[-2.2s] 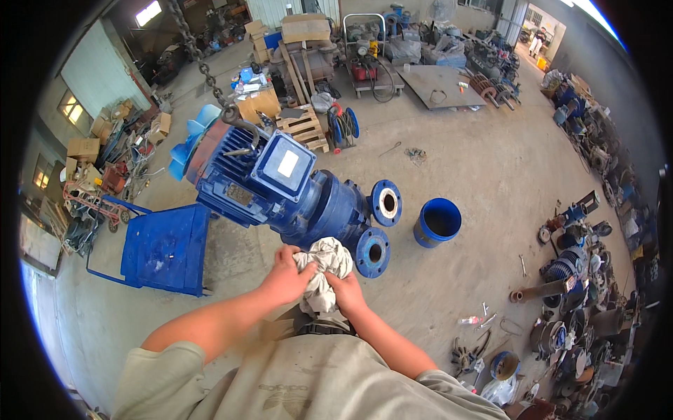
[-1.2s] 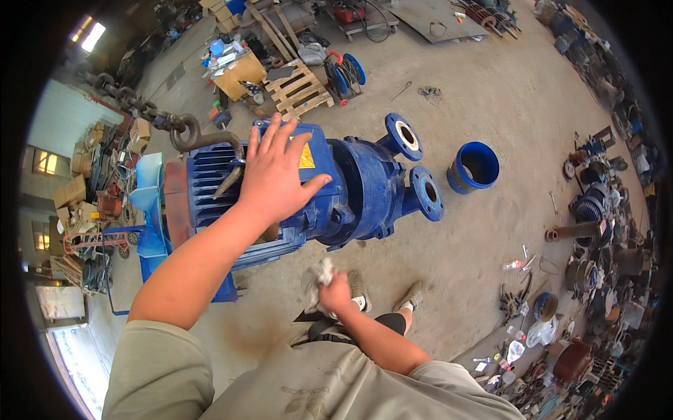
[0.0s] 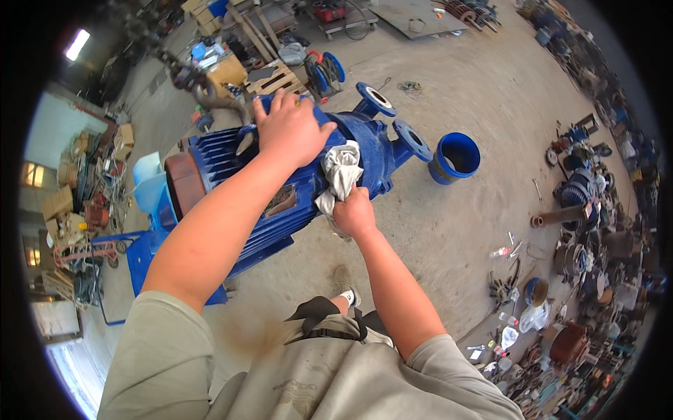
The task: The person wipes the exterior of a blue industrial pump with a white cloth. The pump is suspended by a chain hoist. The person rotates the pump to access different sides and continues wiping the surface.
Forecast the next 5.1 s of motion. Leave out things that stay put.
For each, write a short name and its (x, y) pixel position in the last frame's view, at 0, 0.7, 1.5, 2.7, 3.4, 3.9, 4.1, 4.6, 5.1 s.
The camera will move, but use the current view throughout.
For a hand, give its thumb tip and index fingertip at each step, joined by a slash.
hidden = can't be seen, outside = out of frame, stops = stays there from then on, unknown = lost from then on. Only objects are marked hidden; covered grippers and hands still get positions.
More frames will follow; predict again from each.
white cloth: (340, 176) (322, 205) (319, 224) (340, 221) (367, 194) (348, 191) (348, 189) (358, 189) (359, 190)
blue industrial pump: (289, 178) (295, 170) (290, 169) (287, 169) (277, 168) stops
right hand: (340, 202)/(344, 188) (311, 214)/(325, 207) (320, 242)/(322, 208) (334, 227)/(351, 200) (368, 197)/(369, 182) (351, 197)/(357, 180) (354, 198)/(358, 182) (357, 191)/(360, 167) (363, 193)/(365, 174)

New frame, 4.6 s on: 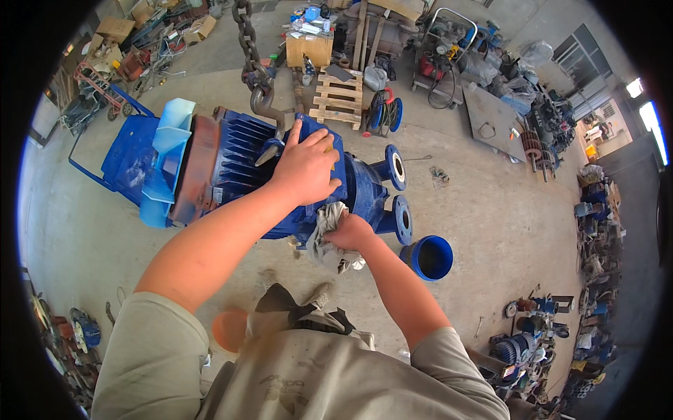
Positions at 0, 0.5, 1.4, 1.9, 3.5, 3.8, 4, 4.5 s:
white cloth: (328, 235) (328, 237) (333, 237) (327, 241) (351, 203) (342, 251) (346, 250) (363, 291)
blue industrial pump: (282, 178) (278, 180) (280, 177) (291, 182) (270, 179) (265, 177) (268, 174) (276, 185)
left hand: (334, 182)/(332, 160) (334, 181)/(332, 159) (333, 180)/(332, 158) (329, 180)/(328, 158) (318, 197)/(319, 172) (324, 186)/(322, 160) (330, 183)/(329, 158) (278, 297)/(260, 278)
right hand: (325, 237)/(343, 219) (328, 243)/(342, 228) (326, 241)/(341, 229) (328, 252)/(339, 236) (345, 208)/(354, 193) (347, 254)/(349, 240) (357, 247)/(356, 239) (367, 283)/(369, 276)

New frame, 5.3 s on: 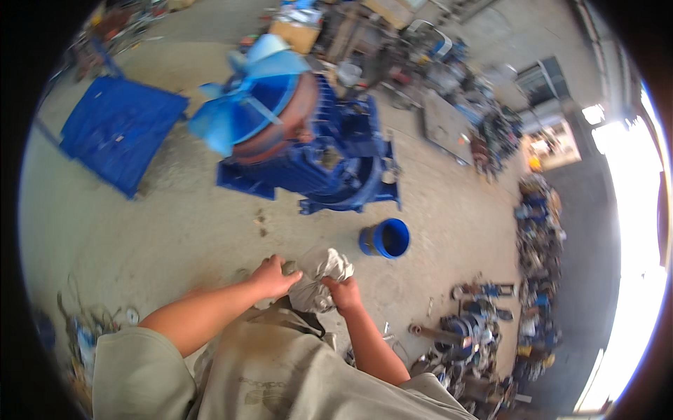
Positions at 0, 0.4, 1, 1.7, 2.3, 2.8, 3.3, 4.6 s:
white cloth: (320, 278) (399, 306) (440, 269) (467, 210) (495, 155) (421, 157) (466, 133) (429, 185)
left hand: (300, 276)/(278, 259) (406, 306)/(391, 274) (447, 257)/(438, 251) (423, 225)/(413, 218) (453, 212)/(449, 189) (415, 171)/(400, 170) (444, 142)/(435, 129) (442, 196)/(429, 183)
right hand: (322, 281)/(325, 268) (396, 315)/(402, 297) (474, 256)/(469, 245) (519, 192)/(515, 186) (541, 117)/(531, 105) (405, 138)/(396, 139) (493, 128)/(479, 115) (443, 184)/(433, 170)

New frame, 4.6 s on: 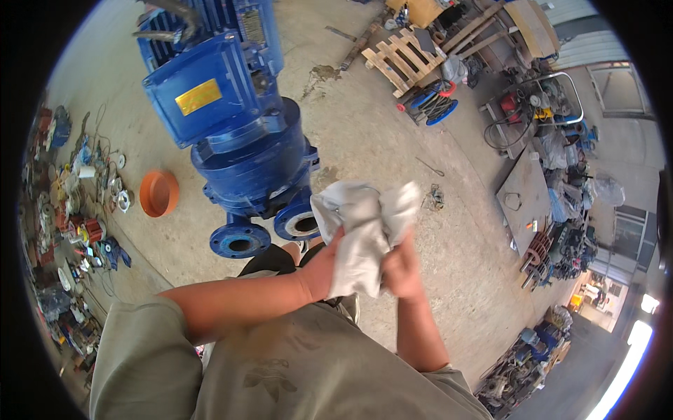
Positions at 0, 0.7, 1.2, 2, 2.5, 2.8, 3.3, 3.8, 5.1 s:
white cloth: (363, 231) (273, 148) (316, 140) (314, 182) (340, 158) (347, 97) (317, 63) (316, 79) (295, 121)
blue industrial pump: (231, 110) (216, 110) (219, 113) (229, 107) (246, 93) (250, 86) (243, 82) (239, 82) (233, 82)
left hand: (367, 262)/(378, 230) (279, 230)/(266, 208) (270, 231)/(262, 210) (262, 241)/(248, 222) (262, 241)/(249, 221) (258, 242)/(244, 222) (258, 245)/(247, 222) (261, 243)/(249, 223) (265, 233)/(252, 213)
right hand: (384, 248)/(393, 214) (269, 189)/(258, 185) (312, 125)/(322, 121) (329, 161)/(323, 160) (352, 145)/(350, 134) (352, 79)/(358, 61) (314, 42)/(307, 28) (323, 47)/(312, 33) (294, 91)/(286, 99)

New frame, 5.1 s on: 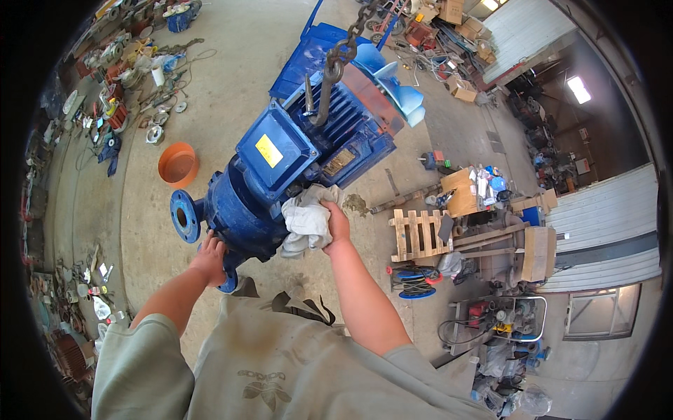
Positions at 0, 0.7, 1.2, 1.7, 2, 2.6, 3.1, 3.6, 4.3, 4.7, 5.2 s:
white cloth: (307, 220) (364, 179) (336, 214) (349, 209) (357, 204) (363, 195) (372, 206) (411, 228) (426, 212) (429, 197) (462, 155)
left hand: (221, 271)/(224, 250) (217, 282)/(206, 242) (222, 287)/(207, 247) (222, 285)/(210, 246) (224, 284)/(212, 246) (222, 282)/(211, 244) (367, 266)/(350, 226) (417, 263)/(406, 201) (407, 234)/(390, 216) (406, 209)/(404, 184) (456, 184)/(444, 168)
right hand: (323, 200)/(314, 201) (377, 160)/(376, 152) (366, 185)/(353, 185) (377, 178)/(365, 182) (380, 172)/(388, 170) (386, 160)/(391, 163) (392, 201)/(400, 185) (421, 241)/(430, 218) (475, 190)/(477, 164) (452, 185)/(448, 177) (473, 126)/(463, 126)

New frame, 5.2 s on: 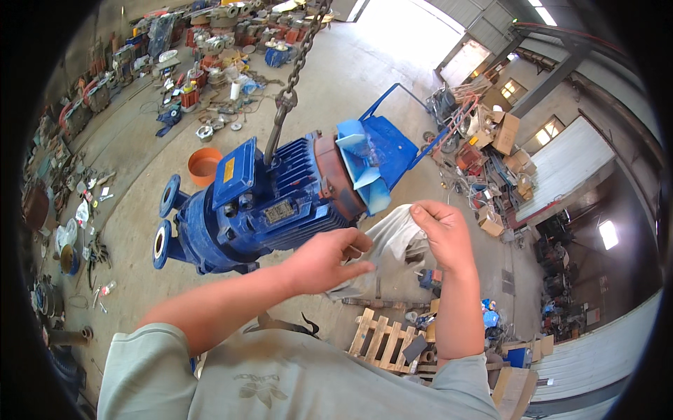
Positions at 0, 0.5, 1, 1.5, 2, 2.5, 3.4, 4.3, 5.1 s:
white cloth: (391, 239) (370, 248) (347, 257) (301, 287) (300, 277) (303, 264) (300, 260) (291, 259) (309, 251)
left hand: (369, 267)/(366, 247) (354, 194)/(355, 189) (331, 246)/(321, 244) (278, 279)/(283, 280) (301, 307)/(302, 260) (267, 263)/(271, 270) (255, 254)/(256, 259) (247, 250)/(253, 252) (254, 245)/(258, 248)
right hand: (413, 209)/(406, 211) (429, 220)/(427, 216) (436, 225)/(424, 226) (333, 275)/(328, 267) (311, 272)/(315, 274) (336, 242)/(336, 246) (344, 234)/(346, 236) (345, 231)/(351, 231) (366, 219)/(374, 228)

